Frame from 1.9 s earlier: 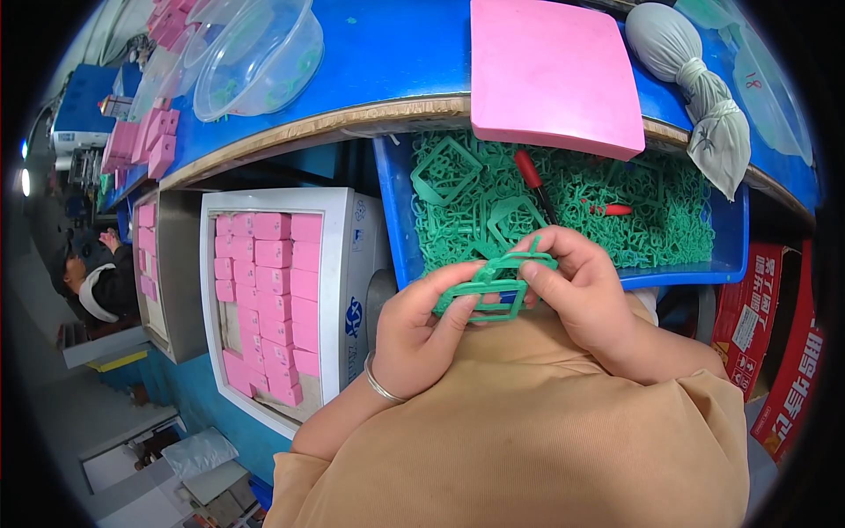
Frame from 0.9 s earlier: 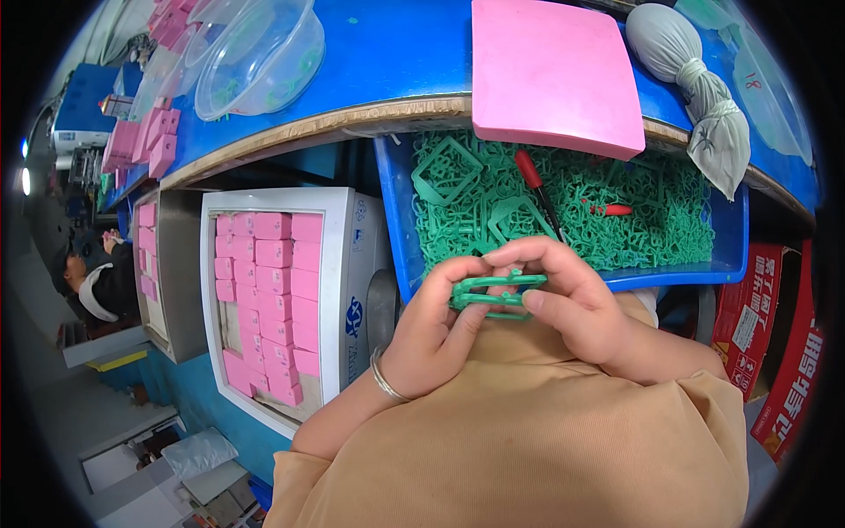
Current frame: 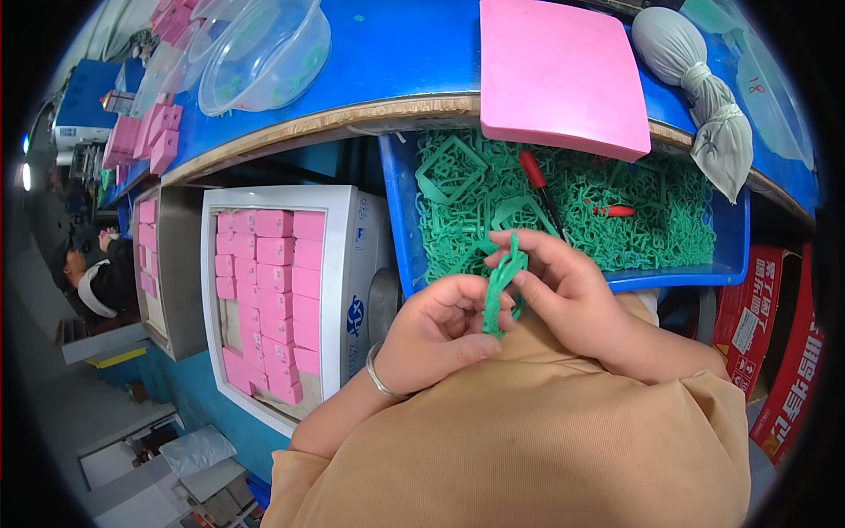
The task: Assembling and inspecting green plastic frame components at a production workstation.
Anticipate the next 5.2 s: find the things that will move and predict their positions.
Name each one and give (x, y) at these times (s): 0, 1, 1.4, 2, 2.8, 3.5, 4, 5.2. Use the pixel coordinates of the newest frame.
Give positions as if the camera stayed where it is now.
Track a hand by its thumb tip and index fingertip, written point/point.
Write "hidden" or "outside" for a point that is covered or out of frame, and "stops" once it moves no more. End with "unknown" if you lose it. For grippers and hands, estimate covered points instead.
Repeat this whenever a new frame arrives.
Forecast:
pair of green plastic frames: (503, 288) (513, 301) (506, 306) (502, 304) (506, 306) (507, 315) (507, 314) (515, 304)
left hand: (495, 339)/(497, 297) (507, 371)/(509, 334) (511, 375)/(512, 337) (509, 362)/(503, 341) (502, 358)/(527, 309) (505, 348)/(528, 303) (507, 346)/(528, 304) (512, 363)/(528, 341)
right hand: (516, 278)/(497, 239) (513, 282)/(495, 238) (510, 290)/(490, 241) (518, 289)/(508, 224) (510, 297)/(497, 255) (515, 299)/(496, 247) (516, 296)/(501, 247) (520, 279)/(504, 250)

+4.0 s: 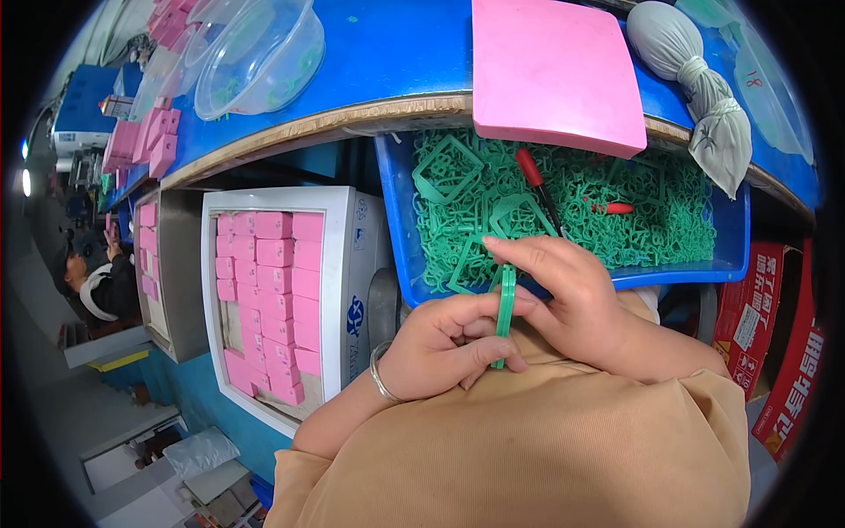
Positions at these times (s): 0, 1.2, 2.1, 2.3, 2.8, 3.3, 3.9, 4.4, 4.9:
pair of green plastic frames: (504, 313) (513, 303) (512, 303) (512, 307) (509, 310) (515, 302) (522, 307) (487, 268) (482, 267)
left hand: (505, 345)/(526, 303) (510, 362)/(526, 341) (510, 349)/(533, 318) (504, 345)/(532, 317) (504, 330)/(529, 316) (503, 337)/(529, 327) (509, 343)/(532, 333) (476, 315)/(495, 299) (461, 318)/(481, 282)
right hand: (514, 295)/(497, 246) (518, 278)/(501, 249) (520, 280)/(502, 249) unknown

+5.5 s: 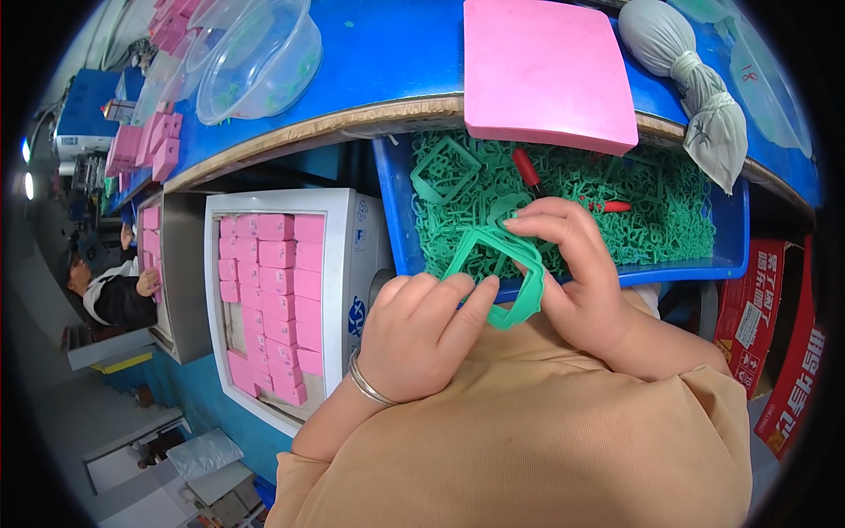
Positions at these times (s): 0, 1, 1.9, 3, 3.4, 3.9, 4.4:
pair of green plastic frames: (495, 275) (476, 271) (478, 300) (227, 276) (220, 251) (207, 272) outside
left hand: (459, 318)/(488, 283) (450, 284)/(462, 265) (453, 301)/(463, 268) (218, 298)/(226, 279) (237, 281)/(241, 245) (279, 280)/(284, 264) outside
right hand: (536, 263)/(521, 225) (519, 278)/(534, 271) (528, 327)/(544, 315) (564, 237)/(570, 225) (552, 238)/(570, 222) (567, 229)/(575, 204) (555, 226)/(543, 200)

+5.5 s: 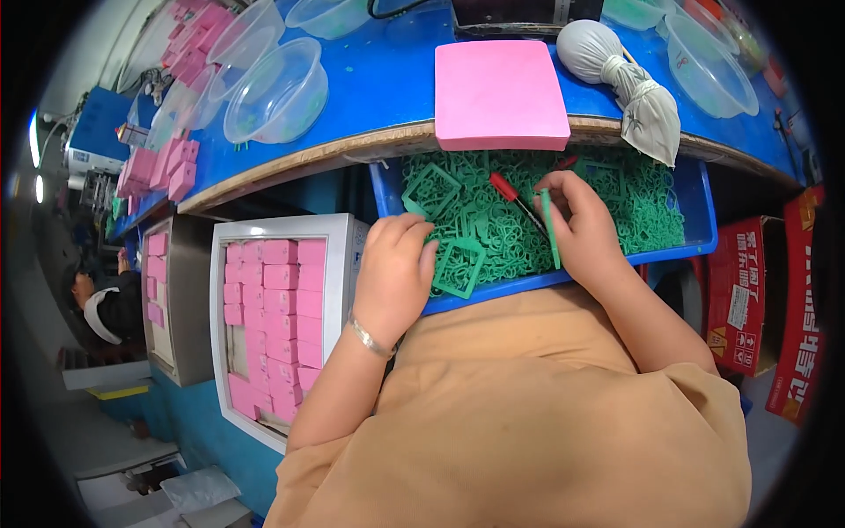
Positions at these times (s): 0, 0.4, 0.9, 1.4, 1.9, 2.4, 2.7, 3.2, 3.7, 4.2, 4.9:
green plastic square frame: (551, 228) (546, 223) (560, 270) (566, 279) (557, 286) (568, 283) (570, 285) (576, 280) (567, 283) (560, 280) (559, 282)
green plastic square frame: (430, 191) (452, 216) (487, 257) (505, 250) (500, 257) (487, 255) (486, 258) (486, 257) (487, 261) (497, 268) (497, 269)
left hand: (430, 244)/(430, 229) (440, 208)/(433, 176) (482, 277)/(492, 268) (447, 267)/(465, 244) (456, 271)/(466, 264) (431, 256)/(449, 256) (426, 253)/(444, 256) (428, 257)/(442, 252) (431, 262)/(445, 257) (448, 278)/(454, 264) (449, 277)/(457, 265)
right hand: (545, 208)/(544, 196) (548, 197)/(543, 187) (529, 229)/(510, 249) (531, 237)/(515, 264) (523, 244)/(508, 268) (536, 245)/(512, 244) (534, 249)/(510, 250) (538, 243)/(511, 255) (534, 246)/(519, 254) (536, 244)/(535, 245) (537, 247)/(536, 248)

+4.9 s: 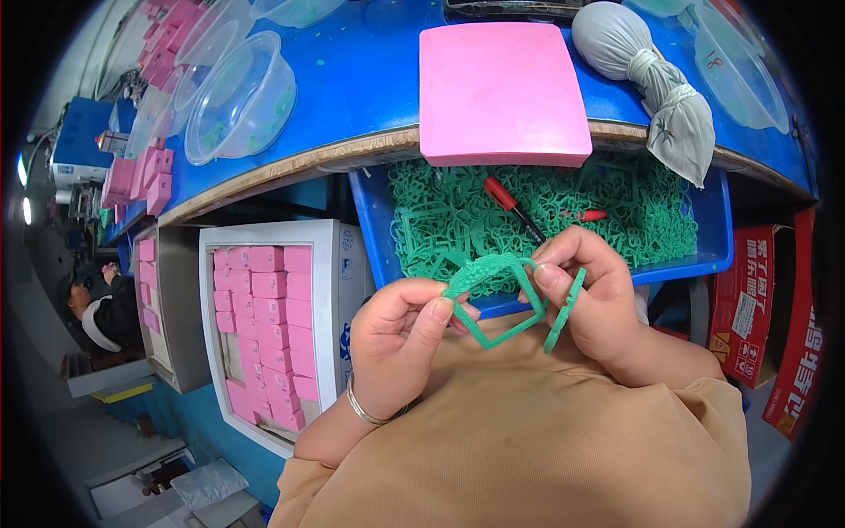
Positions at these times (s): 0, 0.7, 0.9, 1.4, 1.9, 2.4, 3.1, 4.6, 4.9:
green plastic square frame: (565, 310) (562, 315) (561, 315) (539, 314) (585, 285) (590, 283) (600, 304) (595, 295) (595, 294)
green plastic square frame: (495, 300) (490, 300) (490, 301) (493, 288) (543, 228) (559, 214) (607, 297) (597, 290) (599, 290)
green plastic square frame: hidden hidden hidden hidden (431, 227) (434, 234) (438, 246) (518, 239) (519, 204)
left hand: (441, 307)/(449, 292) (439, 302)/(448, 287) (436, 302)/(447, 286) (450, 309)/(454, 281) (404, 259)/(406, 241) (406, 235)/(408, 220) (391, 232)/(387, 227) (416, 260)/(411, 239) (445, 330)/(438, 307)
right hand: (542, 272)/(540, 272) (536, 281)/(535, 283) (533, 284)/(536, 284) (525, 296)/(522, 273) (577, 254)/(584, 225) (593, 240)/(597, 204) (581, 245)/(555, 247) (567, 229)/(539, 228) (581, 220)/(551, 199)

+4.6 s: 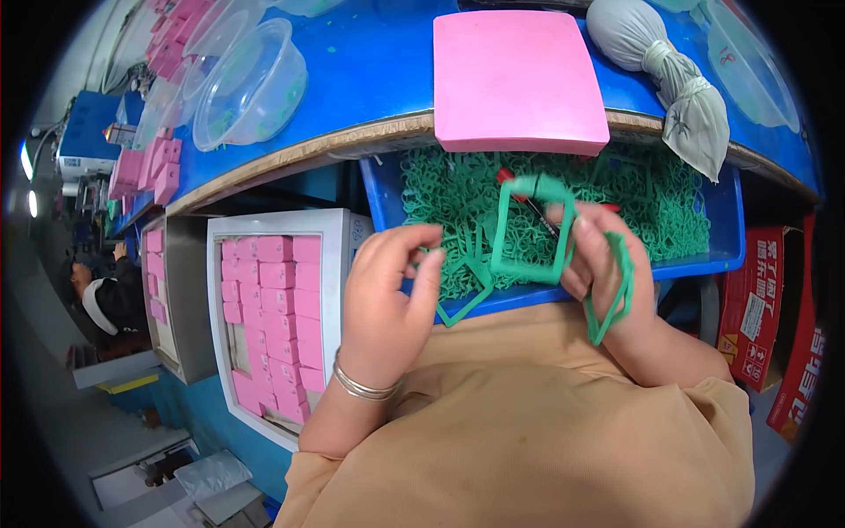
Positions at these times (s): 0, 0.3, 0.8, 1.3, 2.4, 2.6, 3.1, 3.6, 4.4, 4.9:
green plastic square frame: (609, 289) (609, 288) (585, 327) (612, 296) (612, 282) (599, 283) (603, 300) (615, 285) (611, 290) (603, 296)
green plastic square frame: (611, 284) (613, 284) (594, 323) (616, 292) (616, 278) (611, 283) (585, 301) (611, 283) (603, 287) (588, 294)
green plastic square frame: (532, 230) (534, 194) (534, 194) (534, 194) (534, 194) (534, 194) hidden hidden hidden hidden
green plastic square frame: (463, 290) (462, 290) (500, 287) (545, 231) (588, 212) (579, 223) (512, 198) hidden hidden hidden
green plastic square frame: hidden hidden hidden hidden (445, 221) (444, 242) (486, 277) (472, 243) (460, 221) (460, 221)
green plastic square frame: hidden hidden hidden hidden (445, 201) (445, 219) (504, 270) (546, 225) (534, 236) (526, 247)
left hand: (428, 250)/(423, 228) (456, 322)/(449, 299) (456, 293)/(458, 289) (426, 261)/(425, 247) (421, 221)/(411, 204) (396, 228)/(396, 210) (483, 273)/(513, 271) (474, 261)/(496, 272) (458, 265)/(490, 252) (506, 304)/(507, 284)
right hand: (582, 221)/(553, 219) (597, 211)/(565, 190) (531, 294)/(519, 297) (585, 232)/(570, 250) (593, 212)/(583, 225) (576, 225)/(577, 237) (548, 258)/(535, 236) (590, 214)/(575, 242) (577, 226)/(570, 250) (558, 246)/(565, 258)

